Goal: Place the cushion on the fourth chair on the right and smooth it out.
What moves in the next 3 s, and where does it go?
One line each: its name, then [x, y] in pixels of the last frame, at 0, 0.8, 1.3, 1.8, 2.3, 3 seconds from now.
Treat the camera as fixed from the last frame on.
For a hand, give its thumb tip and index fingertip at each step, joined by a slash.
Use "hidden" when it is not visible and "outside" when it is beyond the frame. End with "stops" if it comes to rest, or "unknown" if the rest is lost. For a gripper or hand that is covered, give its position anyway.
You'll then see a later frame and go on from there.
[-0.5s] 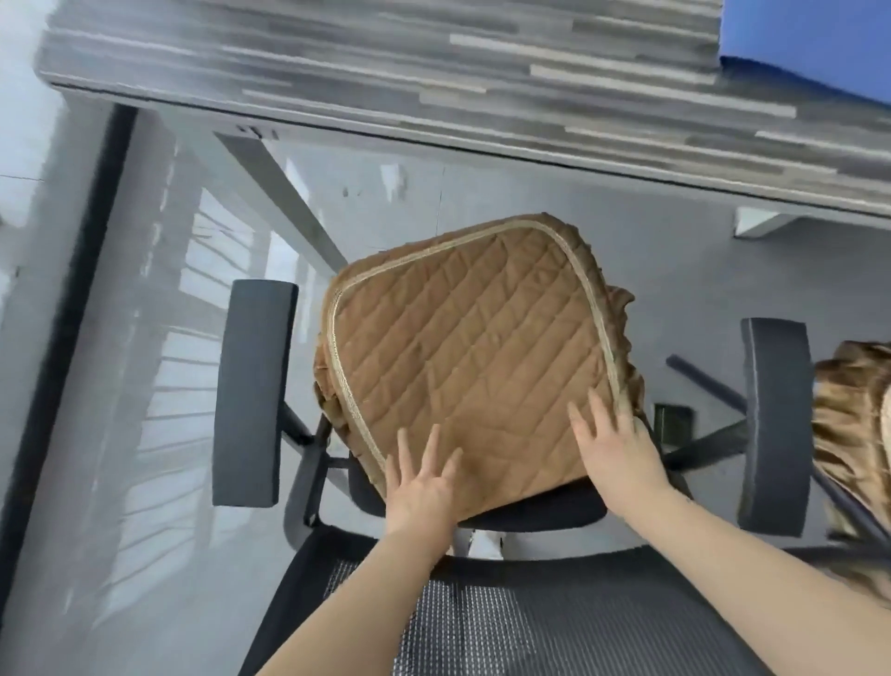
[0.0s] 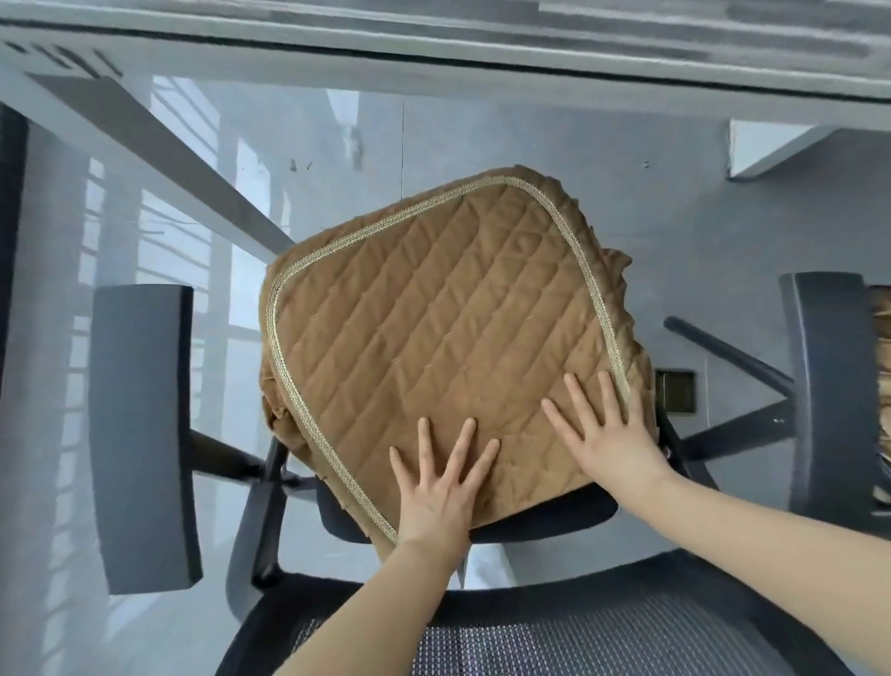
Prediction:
brown quilted seat cushion: [454, 355] [482, 379] [470, 416] [469, 412] [475, 428] [471, 411]
left hand: [466, 517]/[490, 431] [356, 419]/[312, 404] [319, 471]/[291, 439] [341, 331]/[302, 331] [334, 355]/[305, 358] [325, 348]/[307, 347]
right hand: [612, 459]/[556, 389] [599, 381]/[662, 372] [581, 446]/[648, 410] [590, 299]/[633, 294] [609, 323]/[640, 333] [606, 323]/[644, 298]

